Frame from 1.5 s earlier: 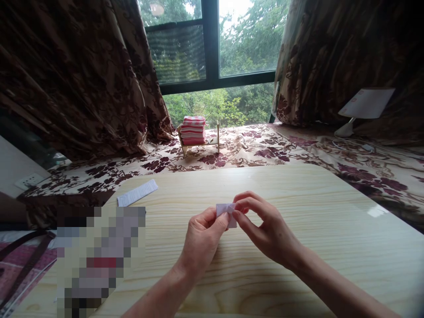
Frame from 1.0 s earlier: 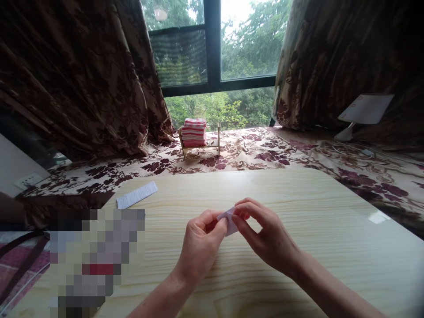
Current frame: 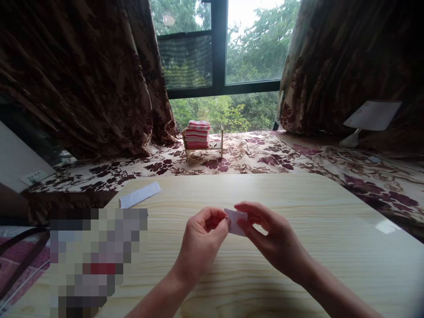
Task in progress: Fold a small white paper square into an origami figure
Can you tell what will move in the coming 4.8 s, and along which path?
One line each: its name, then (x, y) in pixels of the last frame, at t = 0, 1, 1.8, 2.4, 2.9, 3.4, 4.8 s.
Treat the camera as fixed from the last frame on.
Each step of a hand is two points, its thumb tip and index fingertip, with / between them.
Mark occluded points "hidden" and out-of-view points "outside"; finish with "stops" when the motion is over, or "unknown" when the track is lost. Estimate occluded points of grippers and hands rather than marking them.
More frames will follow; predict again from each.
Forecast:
small white folded paper square: (237, 222) (234, 222) (228, 225) (231, 227) (231, 218) (228, 218) (231, 227)
right hand: (242, 223)/(236, 210) (243, 221)/(233, 215) (242, 228)/(230, 221) (241, 228)/(235, 227) (245, 222)/(239, 221) (242, 225)/(233, 221) (239, 227)/(234, 227)

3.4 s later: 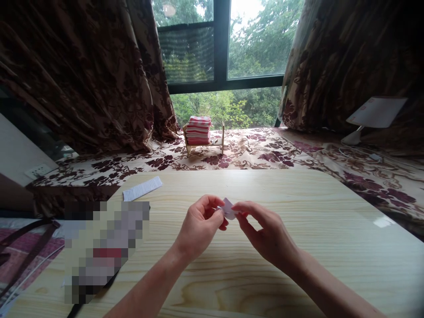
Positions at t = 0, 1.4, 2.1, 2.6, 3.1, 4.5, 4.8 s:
left hand: (227, 211)/(226, 208) (224, 210)/(230, 212) (229, 211)/(232, 215) (227, 211)/(232, 213) (228, 209)/(228, 212) (230, 210)/(230, 212) (232, 213)/(232, 214)

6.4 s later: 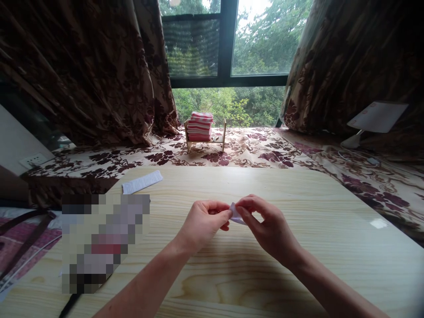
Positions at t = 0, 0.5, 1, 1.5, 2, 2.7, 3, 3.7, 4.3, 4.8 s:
small white folded paper square: (236, 214) (236, 215) (240, 213) (239, 213) (239, 213) (242, 204) (245, 209) (246, 214) (243, 215) (238, 217)
left hand: (237, 212)/(241, 212) (237, 210)/(237, 219) (239, 208)/(236, 217) (237, 207)/(232, 216) (238, 206)/(236, 217) (238, 206)/(236, 217) (239, 208)/(238, 223) (243, 216)/(242, 229) (243, 211)/(241, 220) (242, 215)/(245, 223)
right hand: (239, 208)/(237, 212) (240, 208)/(237, 211) (243, 204)/(240, 213) (243, 203)/(241, 216) (241, 207)/(241, 219) (239, 207)/(241, 215) (241, 208)/(244, 221) (241, 211)/(245, 223) (243, 205)/(236, 207) (242, 210)/(236, 205)

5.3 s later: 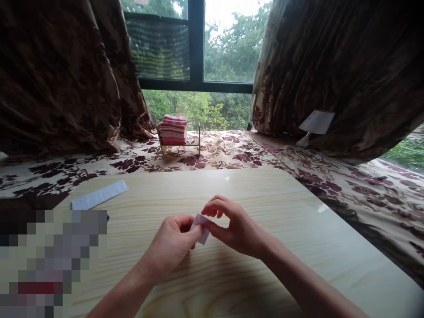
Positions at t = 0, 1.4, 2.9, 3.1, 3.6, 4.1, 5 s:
small white folded paper square: (201, 228) (197, 230) (196, 229) (196, 228) (196, 223) (202, 229) (191, 214)
left hand: (206, 223)/(205, 235) (202, 228)/(202, 237) (197, 220)/(200, 230) (198, 219)/(201, 230) (196, 215)/(199, 228) (204, 222)/(205, 236) (193, 207)/(197, 214)
right hand: (206, 224)/(201, 220) (205, 221)/(199, 226) (205, 221)/(197, 226) (207, 218)/(196, 221) (204, 216)/(202, 212) (206, 215)/(208, 227) (205, 216)/(198, 208)

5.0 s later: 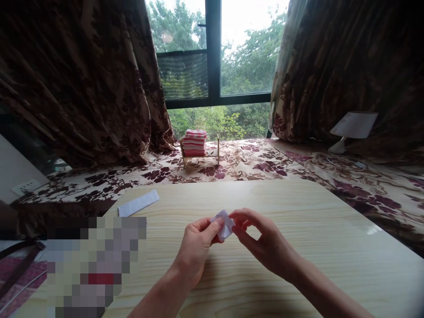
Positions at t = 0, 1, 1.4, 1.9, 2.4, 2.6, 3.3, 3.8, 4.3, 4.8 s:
small white folded paper square: (223, 225) (227, 230) (228, 231) (230, 232) (231, 236) (230, 235) (228, 242) (225, 223) (227, 227) (224, 230)
left hand: (226, 219)/(229, 226) (230, 222)/(236, 228) (230, 224)/(236, 229) (232, 225)/(238, 230) (236, 229)/(239, 239) (236, 230)/(237, 238) (233, 242)/(234, 248) (233, 227)/(233, 230) (233, 232)/(234, 239) (231, 234)/(230, 243)
right hand: (236, 228)/(230, 220) (236, 226)/(231, 227) (236, 226)/(234, 230) (236, 224)/(234, 228) (234, 225)/(235, 231) (233, 226)/(234, 230) (235, 234)/(230, 238) (235, 229)/(229, 222) (236, 228)/(231, 229) (235, 230)/(233, 236)

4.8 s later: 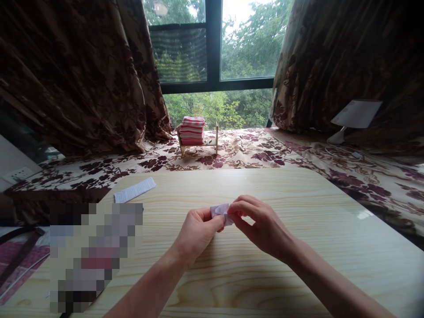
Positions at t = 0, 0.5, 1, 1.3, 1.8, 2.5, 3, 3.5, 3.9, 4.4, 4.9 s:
small white folded paper square: (221, 214) (219, 213) (218, 213) (217, 214) (217, 209) (220, 212) (218, 208) (223, 202) (221, 212) (229, 220) (230, 215)
left hand: (228, 218)/(226, 227) (226, 215)/(226, 224) (228, 215)/(228, 222) (223, 209)/(225, 222) (221, 208)/(228, 218) (227, 212)/(228, 221) (224, 207)/(230, 213) (226, 208)/(230, 212) (229, 212)/(231, 223) (238, 222)/(239, 230) (224, 209)/(223, 228)
right hand: (232, 214)/(229, 220) (234, 217)/(224, 221) (233, 218)/(224, 219) (233, 219)/(222, 219) (230, 208)/(231, 224) (227, 211)/(229, 222) (227, 208)/(234, 227) (225, 209)/(228, 226) (228, 209)/(224, 213) (230, 212)/(228, 218) (231, 205)/(228, 213)

